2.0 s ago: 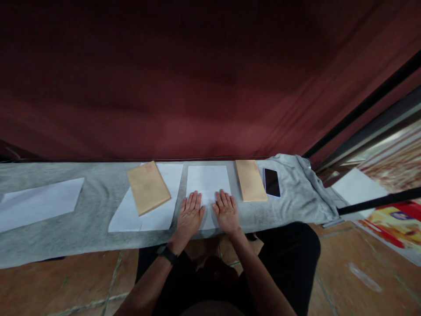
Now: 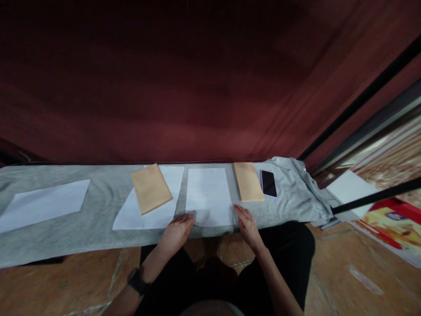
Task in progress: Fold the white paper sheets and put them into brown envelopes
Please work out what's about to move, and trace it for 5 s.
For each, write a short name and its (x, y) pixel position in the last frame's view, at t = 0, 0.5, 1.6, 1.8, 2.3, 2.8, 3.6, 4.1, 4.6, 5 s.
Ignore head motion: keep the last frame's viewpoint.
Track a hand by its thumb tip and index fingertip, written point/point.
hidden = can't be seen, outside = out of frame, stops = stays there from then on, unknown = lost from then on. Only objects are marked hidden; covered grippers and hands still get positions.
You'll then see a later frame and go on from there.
left hand: (191, 224)/(197, 222) (188, 208)/(189, 207) (189, 205)/(189, 192) (189, 205)/(190, 192) (198, 209)/(202, 196) (202, 215)/(201, 201) (197, 213)/(190, 201) (203, 210)/(201, 196) (203, 202)/(205, 190) (201, 198)/(197, 187)
right hand: (241, 220)/(232, 208) (231, 211)/(228, 210) (230, 202)/(229, 197) (230, 202)/(229, 197) (217, 204)/(215, 197) (208, 213)/(211, 200) (222, 213)/(229, 200) (215, 206)/(216, 195) (207, 200)/(207, 190) (209, 197)/(213, 186)

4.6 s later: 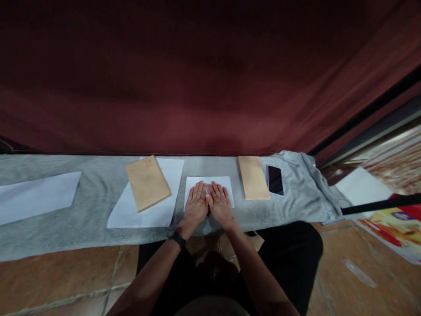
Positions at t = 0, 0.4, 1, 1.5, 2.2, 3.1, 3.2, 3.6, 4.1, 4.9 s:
left hand: (204, 199)/(206, 186) (201, 195)/(198, 183) (197, 194)/(189, 183) (203, 196)/(200, 184) (205, 190)/(204, 179) (198, 191)/(192, 180) (198, 191)/(191, 181) (197, 196)/(190, 184) (200, 210)/(199, 195) (196, 216)/(192, 202)
right hand: (208, 197)/(208, 186) (211, 193)/(215, 182) (220, 193)/(230, 184) (217, 193)/(221, 183) (210, 187)/(212, 178) (220, 188)/(227, 178) (221, 188)/(228, 179) (223, 190)/(231, 181) (218, 205)/(221, 192) (220, 215)/(227, 201)

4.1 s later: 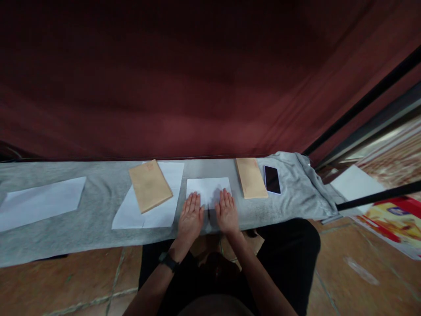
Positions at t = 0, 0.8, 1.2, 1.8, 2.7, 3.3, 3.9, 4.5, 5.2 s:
left hand: (201, 210)/(199, 196) (197, 216)/(192, 203) (190, 205)/(186, 197) (202, 200)/(201, 199) (191, 201)/(193, 187) (205, 208)/(203, 195) (208, 203)/(205, 190) (208, 199)/(210, 187) (203, 195)/(199, 184)
right hand: (217, 205)/(220, 192) (221, 214)/(227, 200) (221, 214)/(229, 200) (212, 209)/(214, 193) unknown

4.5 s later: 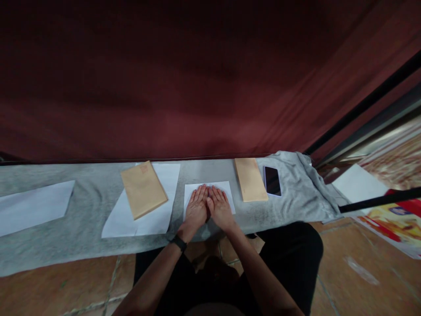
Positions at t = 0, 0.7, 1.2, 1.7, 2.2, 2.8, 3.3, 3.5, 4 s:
left hand: (206, 203)/(208, 189) (200, 198)/(196, 186) (197, 205)/(191, 192) (203, 221)/(203, 205) (203, 224)/(201, 208) (217, 204)/(215, 190) (206, 201)/(208, 188) (204, 199)/(205, 187) (201, 200)/(195, 187)
right hand: (209, 202)/(209, 190) (215, 196)/(221, 185) (223, 206)/(229, 193) (226, 217)/(228, 203) (220, 225)/(224, 209) (222, 226)/(225, 210) (209, 198)/(208, 189) (208, 197)/(209, 187) (215, 198)/(222, 186)

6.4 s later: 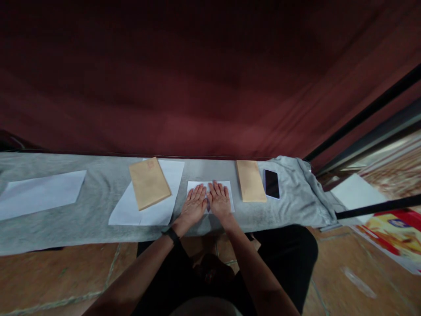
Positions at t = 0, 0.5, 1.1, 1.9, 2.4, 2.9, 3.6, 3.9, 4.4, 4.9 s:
white paper sheet: (210, 197) (210, 197) (210, 197) (210, 196) (212, 176) (213, 202) (211, 202) (213, 198) (212, 202) (212, 202)
left hand: (204, 201)/(206, 189) (203, 194)/(199, 182) (201, 205)/(196, 191) (200, 205)/(196, 192) (186, 201)/(184, 189) (213, 201)/(217, 194) (208, 194)/(210, 186) (190, 209)/(200, 199) (194, 217)/(207, 209) (194, 217)/(207, 208)
right hand: (209, 195)/(209, 185) (214, 194)/(220, 184) (224, 205)/(230, 194) (231, 203)/(230, 203) (232, 194)/(228, 190) (228, 223)/(220, 211) (227, 224)/(220, 210) (228, 219)/(223, 209) (222, 220)/(215, 212) (227, 198)/(219, 192)

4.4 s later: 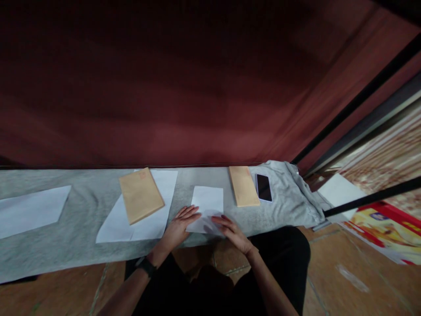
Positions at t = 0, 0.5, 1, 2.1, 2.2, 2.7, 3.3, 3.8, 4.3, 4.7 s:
left hand: (189, 227)/(202, 217) (189, 227)/(202, 216) (194, 217)/(198, 211) (194, 213)/(196, 212) (193, 212)/(194, 210) (190, 202)/(191, 193) (205, 207)/(206, 198) (203, 211)/(205, 199) (198, 207)/(196, 195) (190, 231)/(191, 215)
right hand: (218, 227)/(211, 220) (221, 205)/(214, 199) (225, 214)/(218, 210) (222, 214)/(219, 213) (223, 213)/(221, 212) (225, 205)/(226, 202) (226, 210)/(225, 215) (212, 208)/(210, 200) (209, 205)/(212, 195) (210, 205)/(213, 194)

